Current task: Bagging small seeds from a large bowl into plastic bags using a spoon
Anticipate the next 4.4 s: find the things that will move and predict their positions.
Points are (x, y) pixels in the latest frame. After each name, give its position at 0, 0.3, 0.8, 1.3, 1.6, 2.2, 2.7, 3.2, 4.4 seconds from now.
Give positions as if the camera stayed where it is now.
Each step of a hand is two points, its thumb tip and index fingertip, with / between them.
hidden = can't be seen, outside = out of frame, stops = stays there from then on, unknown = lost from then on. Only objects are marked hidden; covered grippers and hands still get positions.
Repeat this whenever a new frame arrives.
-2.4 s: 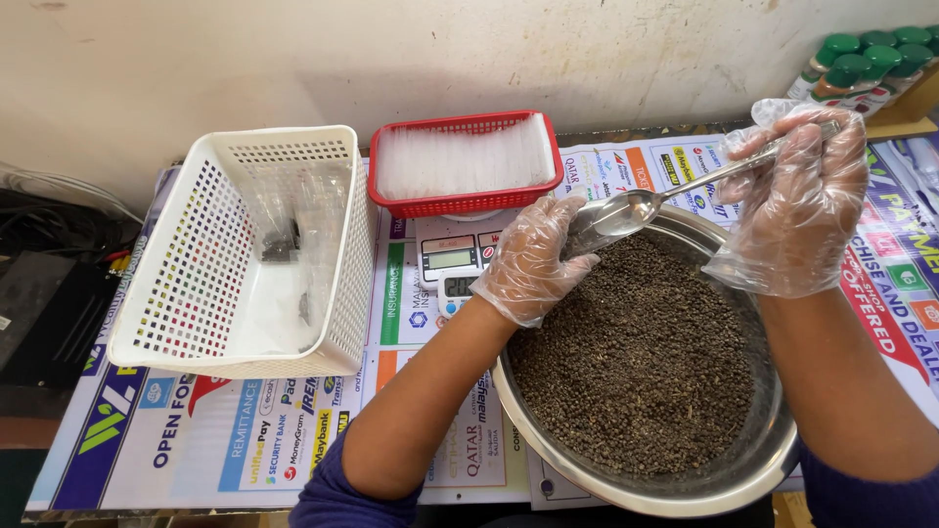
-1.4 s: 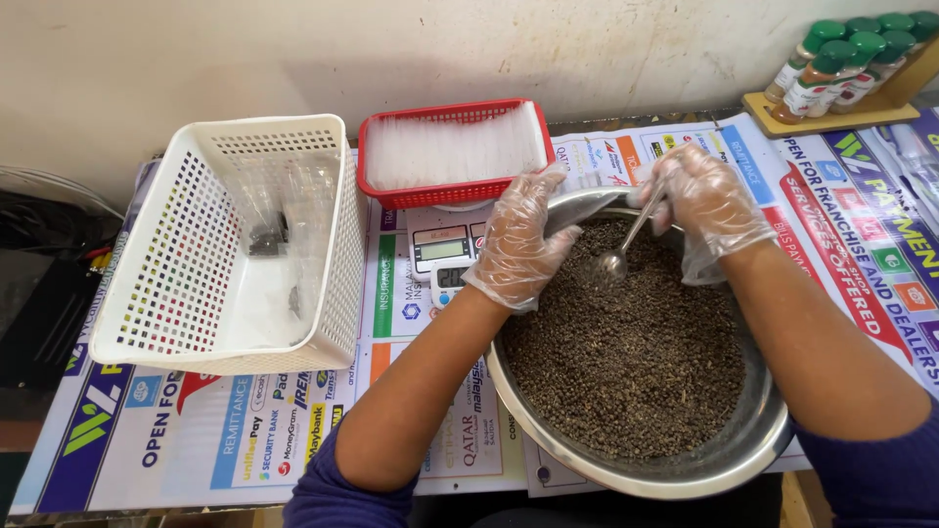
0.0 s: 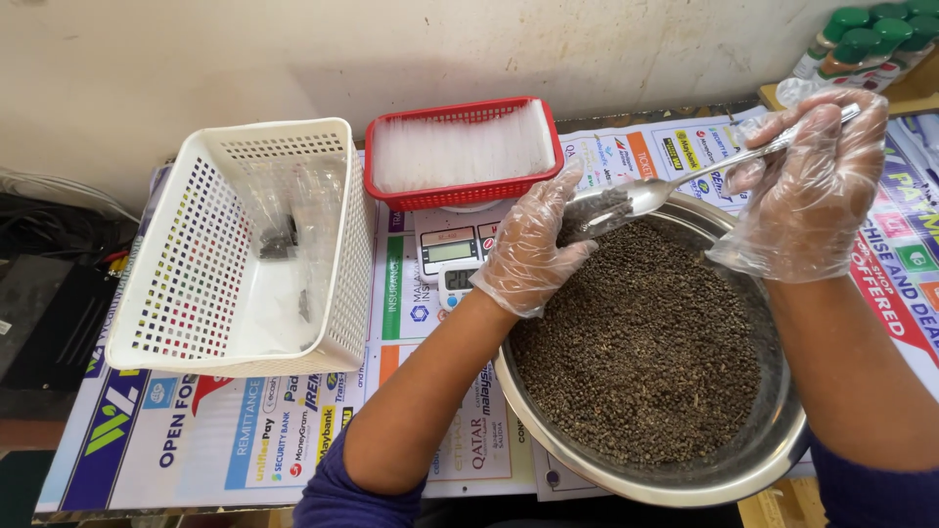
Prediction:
metal spoon: (707, 170) (738, 155) (709, 171) (658, 202) (657, 205) (658, 206) (660, 209) (657, 210) (664, 210)
small clear plastic bag: (593, 213) (583, 210) (532, 177) (327, 220) (227, 242) (262, 231) (272, 223) stops
left hand: (588, 242)/(579, 167) (593, 239)/(574, 160) (537, 194)/(572, 158) (358, 180)/(370, 198) (210, 187)/(203, 197) (241, 230)/(239, 222) (211, 190)/(214, 199) (372, 104)/(377, 123) (430, 139)/(441, 140)
right hand: (835, 102)/(814, 111) (905, 92)/(867, 104) (815, 97)/(791, 106) (707, 136)/(702, 139) (708, 128)/(699, 139) (709, 135)/(696, 143) (704, 143)/(699, 144) (690, 151)/(696, 149) (696, 153)/(697, 149)

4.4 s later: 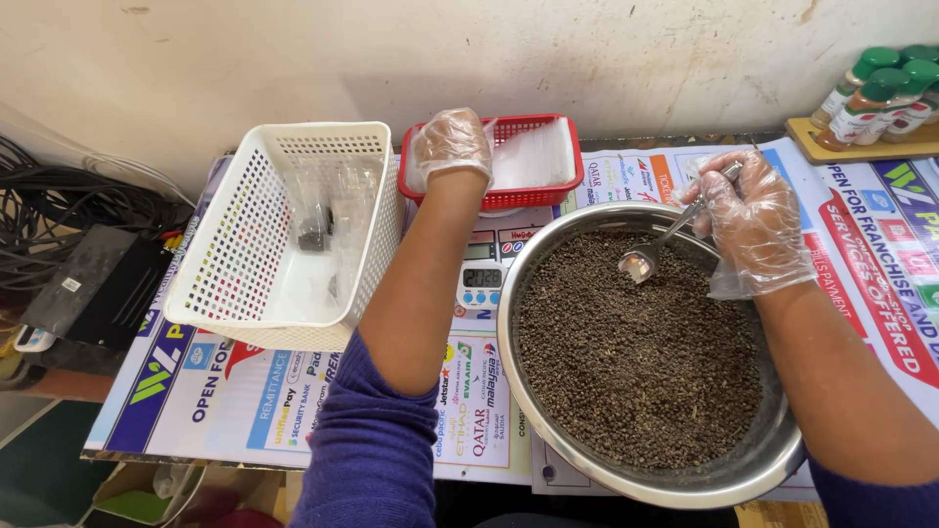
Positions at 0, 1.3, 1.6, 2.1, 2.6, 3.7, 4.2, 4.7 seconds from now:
metal spoon: (673, 229) (738, 205) (741, 200) (715, 199) (714, 203) (725, 204) (681, 220) (680, 220)
small clear plastic bag: (481, 141) (612, 246) (614, 246) (620, 262) (622, 264) (578, 234) (590, 236) (586, 230)
left hand: (458, 150)/(468, 151) (600, 254)/(585, 247) (602, 256)/(587, 254) (612, 254)/(616, 255) (608, 255)/(617, 257) (585, 225)/(581, 221) (587, 228)/(592, 225) (585, 220)/(587, 219)
right hand: (707, 177)/(708, 173) (842, 145)/(820, 138) (871, 137)/(833, 137) (818, 136)/(796, 143) (812, 141)/(796, 150) (801, 132)/(788, 143) (694, 183)/(689, 193) (694, 183)/(688, 191)

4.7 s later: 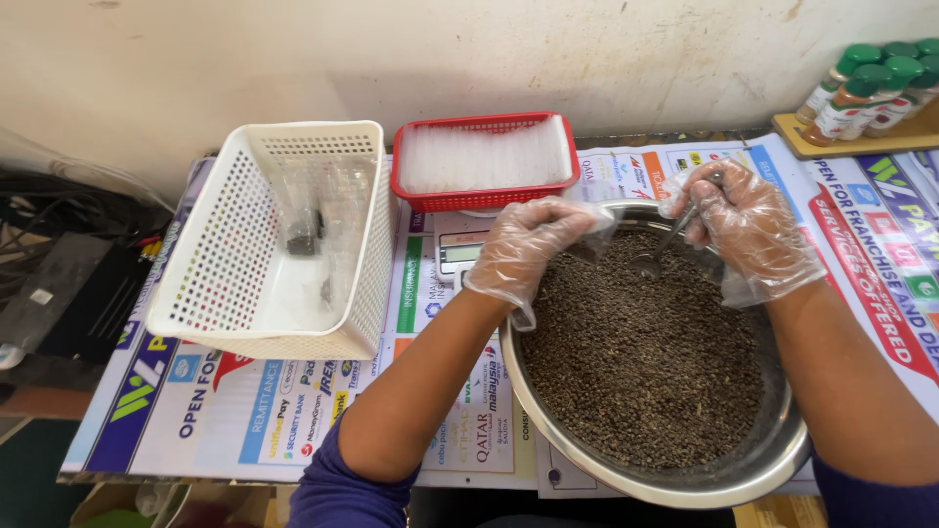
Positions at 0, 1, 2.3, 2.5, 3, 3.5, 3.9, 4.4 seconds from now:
small clear plastic bag: (588, 233) (274, 228) (291, 229) stops
left hand: (591, 224)/(591, 223) (252, 228)/(239, 198) (305, 148)/(325, 159) (448, 189)/(435, 179) (483, 169)/(460, 133) (444, 168)/(443, 157) (453, 170)/(454, 169) (428, 149)/(410, 134)

